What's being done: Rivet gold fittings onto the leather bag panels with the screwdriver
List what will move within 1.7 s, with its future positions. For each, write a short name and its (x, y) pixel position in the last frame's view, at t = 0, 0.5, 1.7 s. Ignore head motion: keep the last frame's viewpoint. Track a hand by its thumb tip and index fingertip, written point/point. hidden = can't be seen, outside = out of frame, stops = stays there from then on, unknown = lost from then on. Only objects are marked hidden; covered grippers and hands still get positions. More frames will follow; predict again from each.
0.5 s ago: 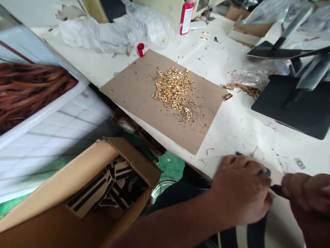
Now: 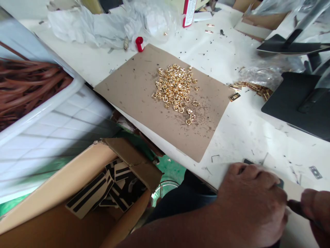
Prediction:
beige and black striped leather panel: (294, 224) (280, 222) (288, 236)
left hand: (290, 206)/(279, 199) (278, 204)/(280, 197) (296, 203)/(313, 194)

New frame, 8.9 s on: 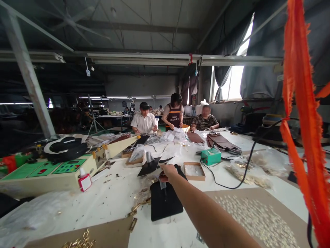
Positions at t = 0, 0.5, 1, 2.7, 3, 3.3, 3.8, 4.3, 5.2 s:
beige and black striped leather panel with wrapped handle: (164, 162) (149, 154) hidden hidden hidden outside outside outside outside
right hand: (159, 164)/(160, 167) (167, 161)/(162, 162) unknown

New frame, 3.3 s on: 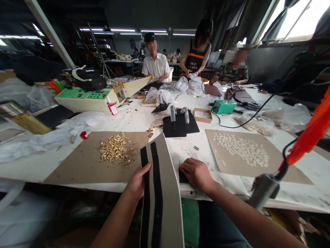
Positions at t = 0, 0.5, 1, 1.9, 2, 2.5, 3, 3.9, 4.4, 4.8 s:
beige and black striped leather panel with wrapped handle: (161, 194) (155, 197) (158, 197) (161, 197) (161, 196) (162, 198) (167, 220) (189, 216) (187, 202) (186, 198)
small gold fitting: (157, 164) (181, 170) hidden hidden hidden hidden hidden hidden hidden hidden
left hand: (152, 163)/(156, 159) (147, 165)/(155, 162) (149, 164)/(155, 162) (150, 165)/(155, 161) (150, 165)/(156, 161) (150, 165)/(156, 162) (159, 188)/(163, 181) (182, 182)/(180, 187) (178, 169)/(175, 176) (177, 170)/(177, 173)
right hand: (181, 168)/(179, 170) (184, 170)/(181, 169) (182, 171)/(180, 174) (181, 171)/(178, 173) (182, 172)/(179, 173) (182, 172)/(179, 173) (192, 174)/(184, 170) (188, 181)/(187, 183) (186, 169)/(189, 172) (186, 170)/(188, 172)

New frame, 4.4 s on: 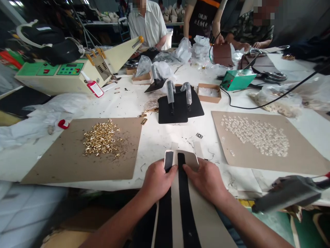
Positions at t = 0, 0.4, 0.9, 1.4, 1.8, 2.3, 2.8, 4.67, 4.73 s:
beige and black striped leather panel with wrapped handle: (186, 205) (185, 200) (187, 201) (191, 193) (188, 198) (191, 209) (186, 212) hidden (186, 171)
small metal backing plate: hidden hidden hidden hidden hidden (228, 154) (209, 161) (179, 165) (179, 169)
left hand: (176, 166)/(172, 173) (175, 166)/(174, 169) (177, 167)/(178, 157) (179, 167)/(180, 161) (179, 168)/(179, 162) (179, 172)/(179, 166) (180, 174)/(179, 167) unknown
right hand: (185, 164)/(188, 167) (185, 165)/(188, 167) (185, 165)/(187, 164) (218, 165)/(217, 155) (234, 155)/(230, 154) (233, 155)/(231, 156) (208, 163)/(208, 166) (189, 170)/(183, 168) (208, 188)/(199, 180)

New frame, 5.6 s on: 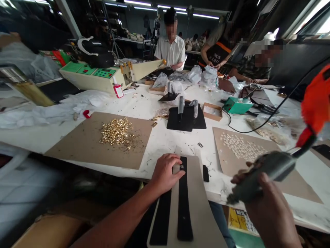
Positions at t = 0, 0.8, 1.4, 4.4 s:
gray electric screwdriver: (263, 177) (204, 141) (198, 143) hidden
beige and black striped leather panel with wrapped handle: (187, 203) (183, 205) (184, 208) (123, 214)
left hand: (180, 172)/(181, 165) (183, 173)/(183, 167) (184, 171)/(183, 166) (109, 214)/(115, 210)
right hand: (257, 173)/(244, 168) (185, 145)/(191, 153) (180, 152)/(186, 155) (138, 152)/(140, 151)

